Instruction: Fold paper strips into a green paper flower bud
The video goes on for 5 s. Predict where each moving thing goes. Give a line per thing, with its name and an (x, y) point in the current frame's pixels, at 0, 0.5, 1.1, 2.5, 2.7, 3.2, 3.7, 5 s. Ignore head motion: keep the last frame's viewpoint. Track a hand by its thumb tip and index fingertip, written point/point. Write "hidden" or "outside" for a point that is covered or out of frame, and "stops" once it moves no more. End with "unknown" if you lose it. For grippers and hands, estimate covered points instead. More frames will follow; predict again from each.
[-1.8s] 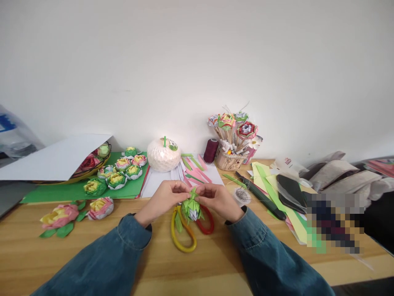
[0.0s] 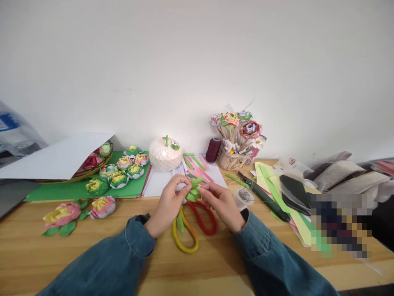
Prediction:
green paper flower bud: (193, 191) (194, 193) (192, 192) (195, 201) (196, 200) (194, 196) (197, 201) (197, 201)
left hand: (190, 185)/(190, 188) (194, 188)/(193, 190) (190, 184)/(189, 185) (196, 192)/(200, 185) (199, 194)/(200, 187) (193, 194)/(195, 189) stops
right hand: (200, 188)/(200, 196) (198, 192)/(202, 198) (196, 193)/(202, 202) (199, 192)/(195, 187) (200, 191)/(195, 185) (199, 193)/(194, 188) (196, 193)/(195, 187) (200, 191)/(202, 191)

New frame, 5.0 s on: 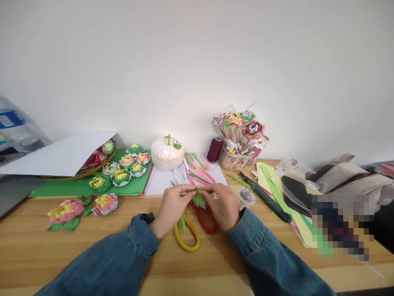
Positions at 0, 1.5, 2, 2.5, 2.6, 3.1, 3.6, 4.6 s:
green paper flower bud: (199, 200) (198, 202) (197, 201) (197, 200) (197, 200) (196, 197) (197, 198) (196, 209)
left hand: (195, 192)/(198, 187) (195, 196)/(194, 193) (195, 199)/(195, 194) (197, 197)/(194, 193) (196, 197)/(194, 193) (196, 195)/(195, 196) stops
right hand: (202, 190)/(203, 190) (200, 195)/(198, 197) (202, 196)/(199, 200) (203, 196)/(200, 202) (203, 196)/(200, 201) (203, 199)/(199, 202) (204, 197)/(201, 203) (197, 197)/(203, 197)

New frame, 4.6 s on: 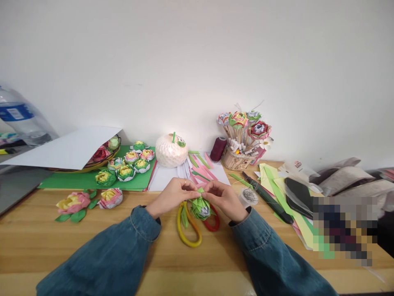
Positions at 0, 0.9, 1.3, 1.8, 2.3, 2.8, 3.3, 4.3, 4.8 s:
green paper flower bud: (200, 206) (197, 208) (196, 203) (197, 206) (198, 205) (200, 198) (198, 186) (200, 190) (201, 190)
left hand: (202, 194)/(199, 196) (199, 197)/(199, 195) (198, 192)/(199, 190) (196, 196)/(195, 198) (195, 195)/(196, 199) (200, 190)/(200, 189) (195, 184)/(198, 187) (195, 184)/(196, 186) (195, 183)/(195, 185)
right hand: (201, 195)/(206, 195) (201, 197)/(202, 198) (201, 194)/(202, 198) (204, 197)/(203, 202) (204, 197)/(202, 197) (208, 191)/(203, 191) (205, 187)/(206, 195) (205, 189)/(211, 194) (207, 191)/(212, 195)

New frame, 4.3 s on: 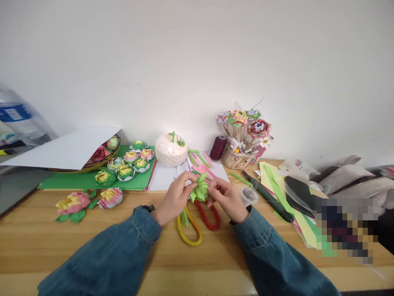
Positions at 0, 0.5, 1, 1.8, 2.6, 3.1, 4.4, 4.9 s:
green paper flower bud: (200, 189) (201, 189) (202, 193) (200, 194) (204, 190) (203, 192) (202, 198) (202, 199)
left hand: (195, 183)/(196, 185) (195, 182)/(195, 184) (198, 182)/(195, 183) (198, 178)/(200, 178) (198, 188)/(203, 183) (199, 187)/(203, 183) (200, 191)/(201, 189) (201, 191)/(198, 192)
right hand: (205, 188)/(211, 193) (207, 190)/(212, 194) (217, 177)/(214, 177) (208, 187)/(204, 180) (211, 186)/(207, 175) (210, 186)/(207, 177) (206, 190)/(203, 181) (203, 189)/(202, 185)

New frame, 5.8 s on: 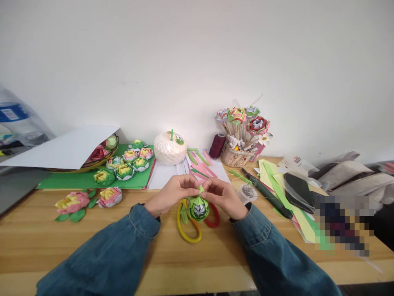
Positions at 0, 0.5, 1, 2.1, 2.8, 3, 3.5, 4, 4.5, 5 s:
green paper flower bud: (198, 207) (198, 204) (196, 201) (198, 191) (197, 182) (196, 182) (197, 182) (197, 183) (198, 198) (199, 199)
left hand: (201, 192)/(198, 190) (201, 194)/(199, 190) (198, 187)/(199, 189) (206, 195)/(208, 179) (204, 190)/(205, 168) (204, 189)/(203, 167) (204, 189)/(202, 169) (192, 174)/(199, 182) (191, 173)/(201, 181) (200, 187)/(202, 185)
right hand: (200, 194)/(204, 193) (201, 192)/(204, 191) (200, 192)/(201, 192) (211, 188)/(206, 190) (204, 187)/(209, 195) (204, 186)/(210, 195) (203, 188)/(209, 196) (210, 179)/(208, 174) (201, 188)/(204, 183) (200, 189)/(203, 186)

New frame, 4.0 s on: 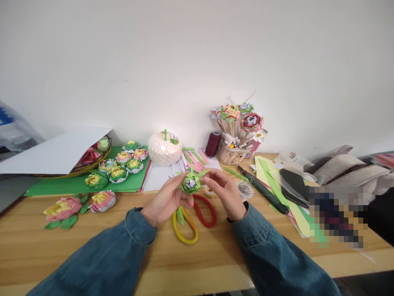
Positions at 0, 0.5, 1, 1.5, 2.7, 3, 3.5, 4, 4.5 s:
green paper flower bud: (191, 183) (194, 199) (195, 199) (195, 195) (195, 197) (193, 199) (195, 203) (192, 200) (191, 202)
left hand: (187, 174)/(194, 182) (186, 173)/(196, 181) (195, 187)/(198, 185) (195, 185)/(195, 184) (191, 192)/(196, 192) (197, 189)/(194, 190) (197, 191)/(194, 186) (193, 188)/(194, 188) (194, 189)/(194, 187)
right hand: (205, 178)/(203, 173) (196, 188)/(199, 182) (195, 189)/(199, 186) (197, 189)/(198, 184) (195, 191)/(203, 192) (197, 188)/(200, 189) (197, 191)/(200, 189) (199, 190)/(198, 190) (196, 193)/(195, 193)

